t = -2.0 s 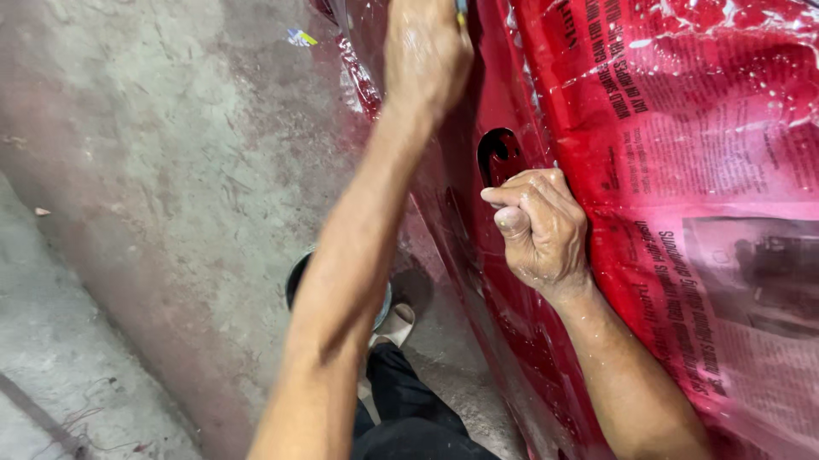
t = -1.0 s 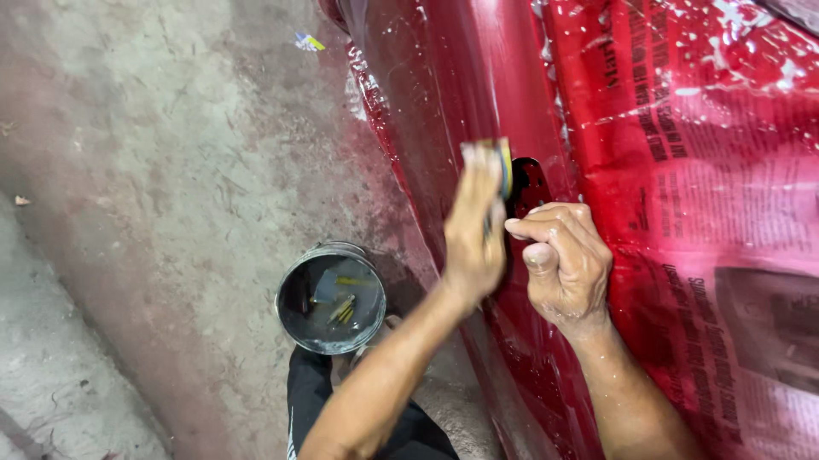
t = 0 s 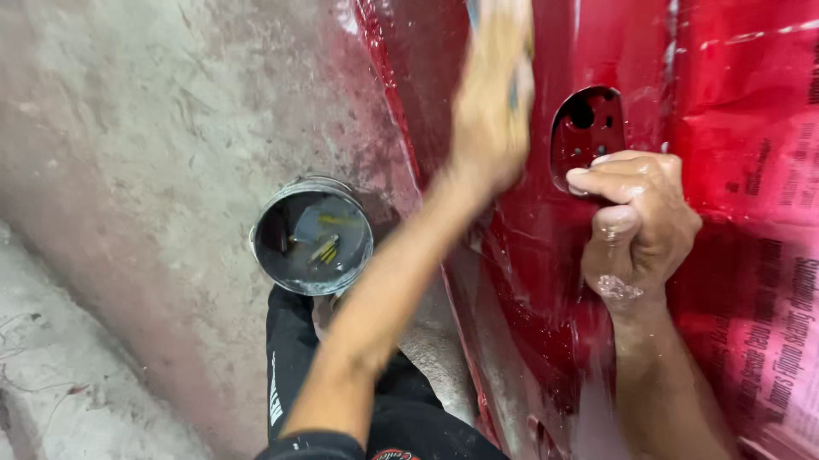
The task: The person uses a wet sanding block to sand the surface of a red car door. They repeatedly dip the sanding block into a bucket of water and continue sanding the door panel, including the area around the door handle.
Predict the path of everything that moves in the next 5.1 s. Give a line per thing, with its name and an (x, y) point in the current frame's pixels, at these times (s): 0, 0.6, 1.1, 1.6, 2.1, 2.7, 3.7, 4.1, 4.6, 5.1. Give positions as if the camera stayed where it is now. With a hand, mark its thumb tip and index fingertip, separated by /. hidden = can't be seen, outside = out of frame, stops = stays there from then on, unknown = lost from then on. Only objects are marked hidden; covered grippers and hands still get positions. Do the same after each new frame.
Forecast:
yellow sanding block wrapped in grey sandpaper: (509, 45) (522, 252) (534, 277) (555, 222) (559, 202) (524, 291) (525, 162) (527, 219) (522, 147) (514, 79)
left hand: (526, 96)/(523, 38) (533, 233)/(525, 182) (550, 263)/(561, 219) (549, 277)/(565, 222) (558, 263)/(566, 215) (543, 284)/(540, 234) (539, 168)/(548, 111) (534, 194)/(549, 145) (534, 169)/(544, 122) (521, 126)/(525, 78)
right hand: (611, 203)/(581, 176) (617, 198)/(584, 174) (614, 213)/(586, 180) (665, 179)/(618, 169) (666, 181)/(622, 174) (661, 197)/(620, 167) (644, 209)/(599, 170) (641, 215)/(596, 173) (634, 209)/(591, 173) (630, 205)/(590, 169)

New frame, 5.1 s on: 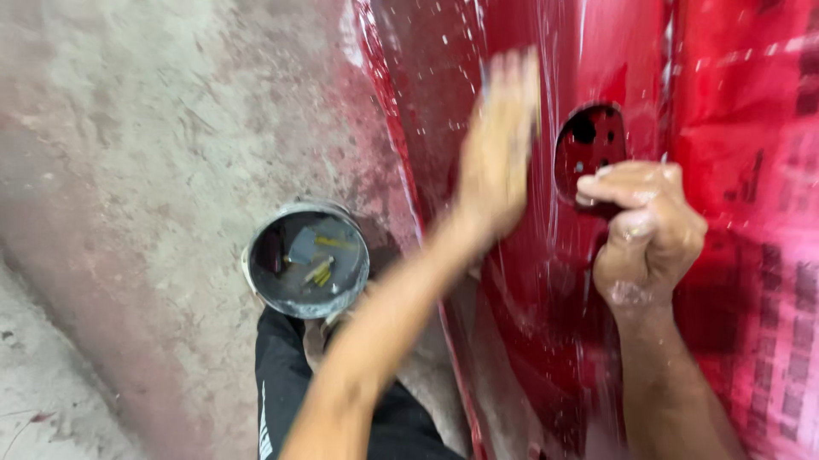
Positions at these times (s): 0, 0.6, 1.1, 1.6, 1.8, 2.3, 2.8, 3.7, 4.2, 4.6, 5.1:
yellow sanding block wrapped in grey sandpaper: (514, 105) (512, 31) (208, 152) (101, 220) (176, 196) (228, 250) (376, 340) (387, 319) (338, 226) (452, 100) (552, 130)
left hand: (521, 148)/(524, 104) (520, 57)/(530, 9) (205, 172)/(211, 144) (131, 215)/(141, 191) (175, 199)/(186, 174) (236, 253)/(246, 232) (367, 346)/(387, 329) (358, 307)/(356, 306) (335, 186)/(332, 178) (383, 129)/(399, 96) (178, 224)/(181, 212)
right hand: (631, 212)/(590, 184) (615, 214)/(582, 195) (519, 181)/(583, 136) (490, 217)/(532, 152) (489, 233)/(521, 179) (494, 279)/(512, 234) (378, 358)/(399, 300) (381, 321)/(380, 301) (321, 226)/(344, 184) (424, 118)/(473, 56) (512, 141)/(589, 98)

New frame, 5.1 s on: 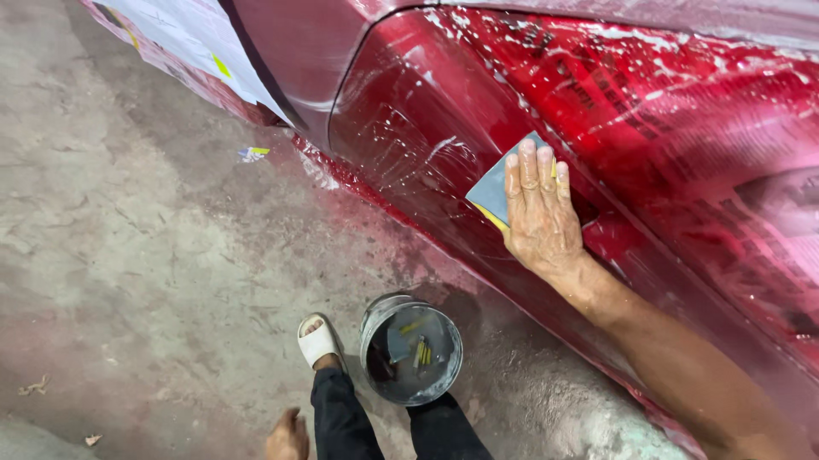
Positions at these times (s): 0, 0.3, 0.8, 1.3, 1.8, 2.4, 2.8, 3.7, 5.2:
yellow sanding block wrapped in grey sandpaper: (509, 187) (443, 122) (445, 109) (505, 171) (471, 132) (430, 87) (424, 82) (441, 94) (428, 106)
left hand: (307, 400)/(301, 389) (286, 377)/(282, 371) (297, 366)/(294, 359) (282, 381)/(277, 373) (275, 379)/(271, 370) (263, 381)/(259, 372) (267, 369)/(264, 363) (263, 376)/(259, 369) (267, 376)/(264, 368)
right hand: (489, 207)/(517, 156) (452, 152)/(458, 97) (465, 143)/(456, 90) (507, 179)/(499, 122) (475, 127)/(464, 78) (459, 112)/(451, 60) (451, 114)/(443, 60) (456, 122)/(460, 69) (446, 122)/(436, 68)

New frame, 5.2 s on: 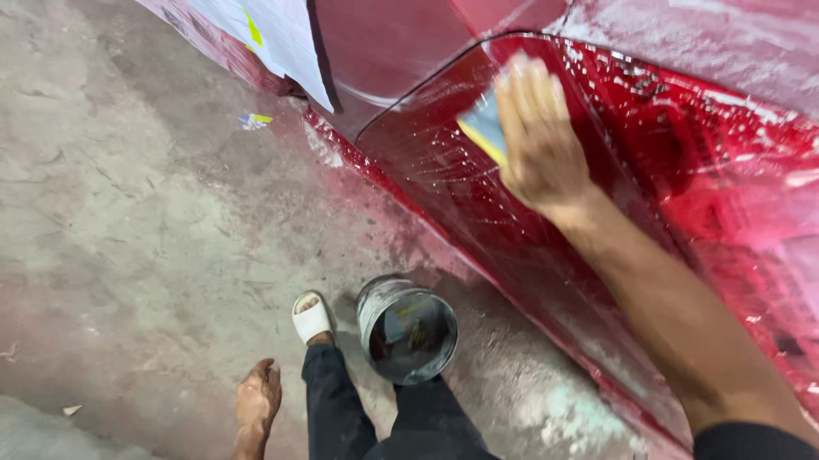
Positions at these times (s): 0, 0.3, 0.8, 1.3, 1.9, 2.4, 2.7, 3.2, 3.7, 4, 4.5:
yellow sanding block wrapped in grey sandpaper: (496, 118) (539, 159) (552, 177) (540, 181) (481, 130) (465, 119) (532, 168) (487, 99) (502, 114) (465, 94) (501, 135)
left hand: (277, 358)/(271, 349) (278, 359)/(273, 351) (281, 359)/(274, 350) (284, 364)/(278, 355) (290, 359)/(283, 350) (302, 362)/(294, 354) (299, 361)/(292, 351) (289, 370)/(281, 363) (289, 372)/(282, 364) (291, 375)/(284, 367) (294, 369)/(287, 361)
right hand: (510, 135)/(514, 82) (541, 176)/(546, 115) (543, 172)/(555, 122) (549, 193)/(550, 141) (509, 162)/(516, 113) (507, 154)/(512, 104) (523, 166)/(537, 117) (518, 124)/(521, 74) (518, 130)/(525, 81) (501, 120)/(505, 81) (497, 144)/(505, 98)

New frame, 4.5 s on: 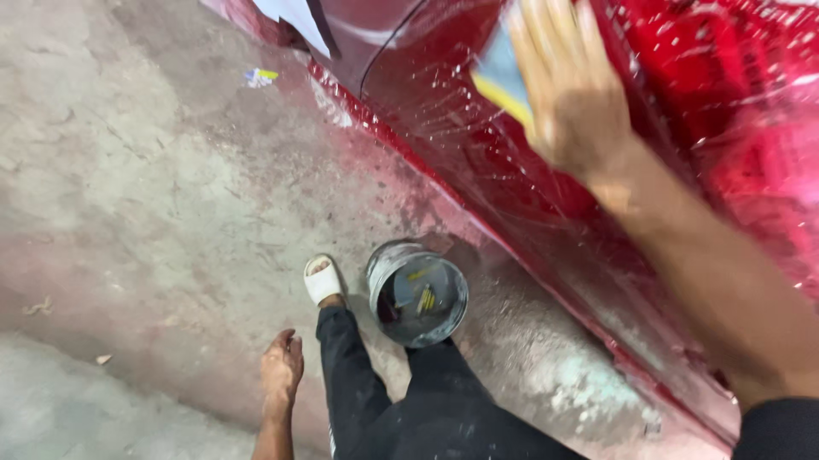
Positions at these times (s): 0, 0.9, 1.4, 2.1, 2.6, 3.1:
yellow sanding block wrapped in grey sandpaper: (509, 69) (542, 101) (546, 106) (459, 35) (556, 159) (486, 362)
left hand: (300, 326)/(294, 319) (302, 319)/(297, 310) (300, 321)/(294, 314) (341, 200)/(339, 189) (460, 48)/outside (530, 160)/(581, 123)
right hand: (504, 81)/(515, 22) (524, 88)/(526, 27) (538, 102)/(555, 38) (476, 57)/outside (551, 182)/(565, 130) (480, 358)/(477, 370)

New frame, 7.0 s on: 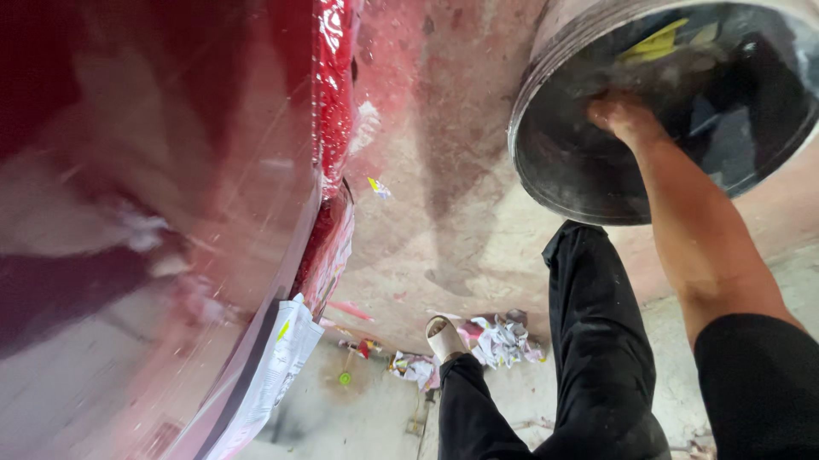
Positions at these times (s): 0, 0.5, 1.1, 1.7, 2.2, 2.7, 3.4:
yellow sanding block wrapped in grey sandpaper: hidden (633, 167) outside (222, 432) (360, 415) outside outside
right hand: (571, 99)/(570, 88) (617, 162)/(565, 106) outside outside/(187, 430) (352, 446)/(328, 373) outside outside

